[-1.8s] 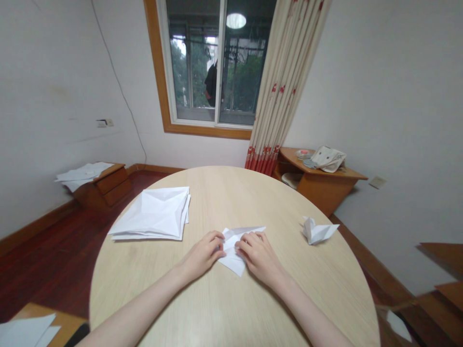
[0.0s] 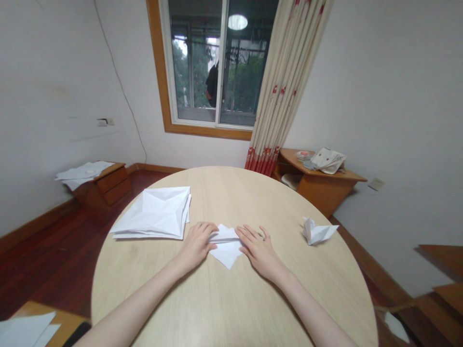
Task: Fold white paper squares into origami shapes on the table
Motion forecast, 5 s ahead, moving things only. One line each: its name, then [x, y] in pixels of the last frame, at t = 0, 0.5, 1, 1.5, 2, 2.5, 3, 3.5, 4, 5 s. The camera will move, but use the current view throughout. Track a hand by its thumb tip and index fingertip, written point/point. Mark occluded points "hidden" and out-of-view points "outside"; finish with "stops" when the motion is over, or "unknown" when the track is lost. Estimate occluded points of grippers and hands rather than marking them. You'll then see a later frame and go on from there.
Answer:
left hand: [215, 243]/[219, 234] [224, 250]/[231, 241] [226, 254]/[231, 241] [227, 257]/[230, 240] [226, 258]/[226, 240] [225, 257]/[223, 239] [226, 257]/[229, 241] [227, 255]/[226, 256] [226, 253]/[227, 249] [226, 254]/[226, 246]
right hand: [243, 244]/[233, 231] [239, 248]/[229, 235] [236, 253]/[229, 237] [235, 254]/[229, 237] [234, 257]/[233, 237] [232, 258]/[235, 237] [236, 258]/[231, 240] [236, 257]/[234, 253] [236, 253]/[235, 254] [236, 254]/[236, 246]

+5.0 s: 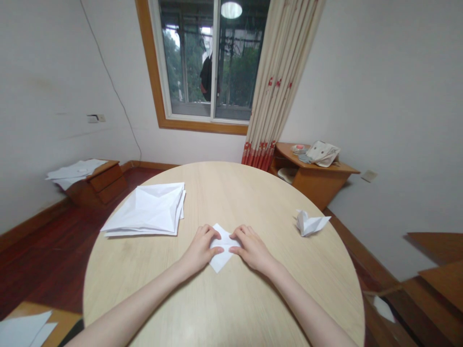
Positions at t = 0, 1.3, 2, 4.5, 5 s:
left hand: [221, 248]/[221, 241] [218, 249]/[230, 246] [225, 254]/[230, 248] [216, 244]/[225, 245] [218, 246]/[226, 249]
right hand: [231, 248]/[231, 240] [238, 252]/[226, 239] [235, 245]/[227, 244] [238, 258]/[226, 262] [230, 258]/[230, 257]

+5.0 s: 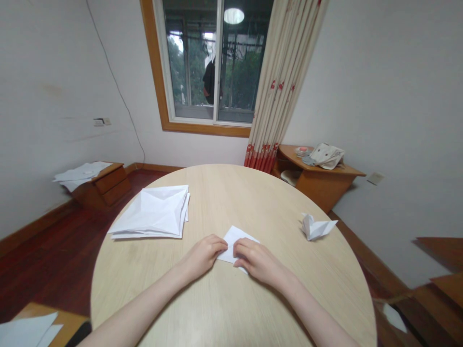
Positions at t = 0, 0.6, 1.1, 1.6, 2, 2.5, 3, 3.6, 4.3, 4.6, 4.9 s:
left hand: [223, 249]/[231, 252] [229, 265]/[231, 250] [229, 254]/[229, 248] [226, 251]/[227, 248] [229, 250]/[227, 247] [228, 253]/[227, 247] [224, 255]/[227, 248] [222, 257]/[228, 249] [220, 257]/[225, 251] [214, 256]/[222, 254] [213, 250]/[222, 250]
right hand: [236, 262]/[235, 261] [234, 257]/[235, 257] [232, 248]/[235, 252] [234, 245]/[235, 249] [235, 246]/[234, 247] [236, 247]/[236, 248] [243, 248]/[237, 248] [240, 252]/[231, 251] [239, 257]/[224, 253] [234, 260]/[225, 255] [227, 267]/[227, 253]

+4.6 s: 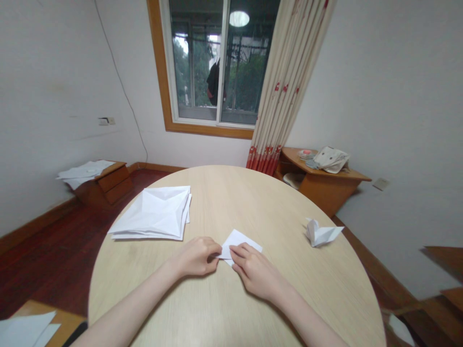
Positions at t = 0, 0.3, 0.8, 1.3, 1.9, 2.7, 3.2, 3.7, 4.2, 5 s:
partly folded white origami paper: [235, 251] [235, 250] [234, 247] [231, 241] [231, 238] [232, 242] [232, 252] [229, 258] stops
left hand: [215, 259]/[223, 258] [214, 254]/[223, 254] [211, 255]/[225, 248] [217, 250]/[219, 222] [226, 247]/[226, 249] [224, 242]/[222, 236] [225, 243]/[218, 230] [222, 251]/[223, 241] [216, 251]/[223, 248] [222, 288]/[226, 249]
right hand: [235, 265]/[226, 259] [228, 271]/[228, 257] [233, 260]/[228, 256] [239, 249]/[232, 248] [244, 244]/[241, 248] [247, 245]/[242, 244] [243, 242]/[241, 246] [240, 250]/[238, 248] [239, 254]/[229, 251] [232, 292]/[228, 248]

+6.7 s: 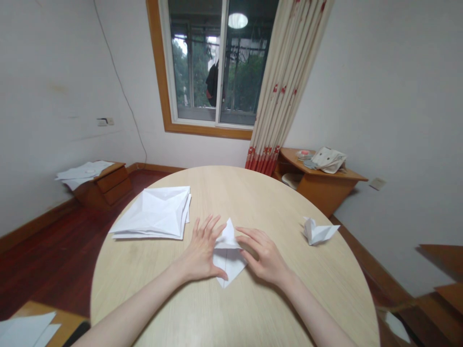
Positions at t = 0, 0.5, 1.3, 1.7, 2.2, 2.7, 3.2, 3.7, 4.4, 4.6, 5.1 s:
left hand: [228, 281]/[226, 225] [233, 285]/[230, 229] [234, 284]/[229, 238] [232, 285]/[229, 240] [234, 277]/[228, 241] [233, 277]/[228, 245] [234, 277]/[224, 245] [237, 278]/[223, 246] [234, 277]/[222, 245] stops
right hand: [243, 250]/[233, 241] [245, 241]/[239, 230] [242, 239]/[238, 233] [240, 242]/[235, 237] [238, 248]/[232, 242] [238, 249]/[232, 247] [238, 249]/[235, 247] [238, 251]/[237, 249] [236, 251]/[237, 249] [236, 250]/[237, 250] [244, 249]/[234, 246]

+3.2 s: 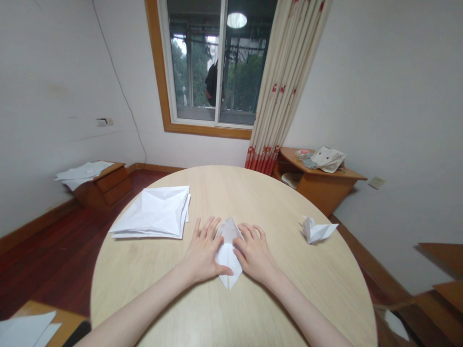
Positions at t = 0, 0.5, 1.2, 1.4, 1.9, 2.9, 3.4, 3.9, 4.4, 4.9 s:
partly folded white origami paper: [229, 253] [229, 253] [229, 252] [229, 252] [230, 252] [231, 247] [232, 238] stops
left hand: [233, 276]/[223, 244] [236, 277]/[222, 245] [233, 276]/[221, 244] [232, 277]/[222, 243] [229, 276]/[223, 244] [227, 253]/[225, 243] [229, 262]/[221, 245] [224, 258]/[217, 246] [223, 248]/[222, 233] [223, 246]/[223, 240]
right hand: [237, 248]/[234, 246] [237, 250]/[236, 248] [235, 250]/[236, 248] [235, 249]/[236, 249] [242, 248]/[233, 245] [250, 252]/[244, 257] [243, 250]/[238, 253] [240, 249]/[237, 251] [239, 247]/[236, 249] [238, 247]/[234, 247]

